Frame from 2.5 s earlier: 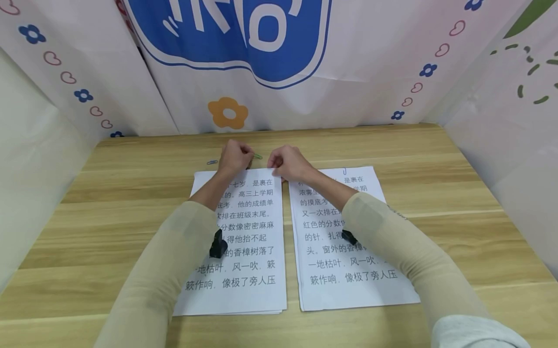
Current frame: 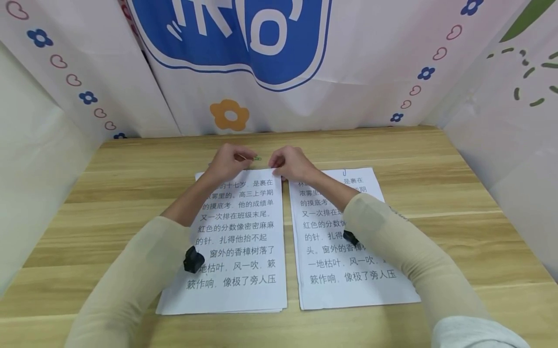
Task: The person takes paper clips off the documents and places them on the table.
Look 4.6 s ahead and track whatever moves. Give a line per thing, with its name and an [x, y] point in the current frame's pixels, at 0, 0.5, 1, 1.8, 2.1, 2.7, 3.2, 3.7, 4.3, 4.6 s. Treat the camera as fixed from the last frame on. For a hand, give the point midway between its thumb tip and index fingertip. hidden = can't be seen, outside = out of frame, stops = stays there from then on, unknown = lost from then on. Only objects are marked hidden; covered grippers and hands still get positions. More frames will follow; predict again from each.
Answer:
left hand: [247, 159] [253, 161] [268, 162] [287, 169] [290, 174] [289, 173] [290, 172] stops
right hand: [264, 171] [270, 166] [291, 165] [327, 162] [336, 161] [348, 161] [351, 165] stops

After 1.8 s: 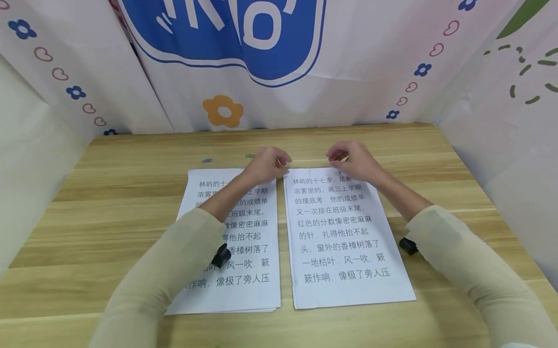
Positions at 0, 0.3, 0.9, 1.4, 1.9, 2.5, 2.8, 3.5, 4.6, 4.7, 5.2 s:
right hand: [322, 160] [331, 159] [343, 159] [346, 162] [348, 164] [347, 163] [349, 163] [344, 163] [325, 159] [320, 159] [303, 162]

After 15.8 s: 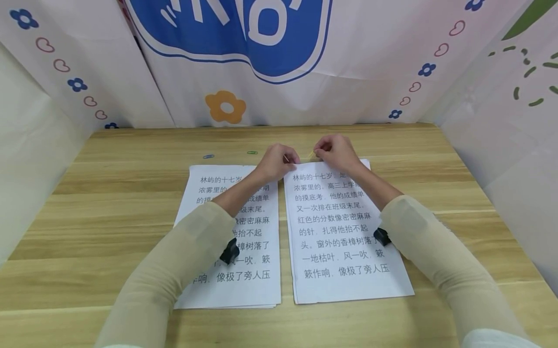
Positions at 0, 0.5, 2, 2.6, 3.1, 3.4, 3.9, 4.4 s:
right hand: [307, 151] [306, 150] [305, 153] [307, 153] [309, 152] [312, 153] [327, 153] [334, 160]

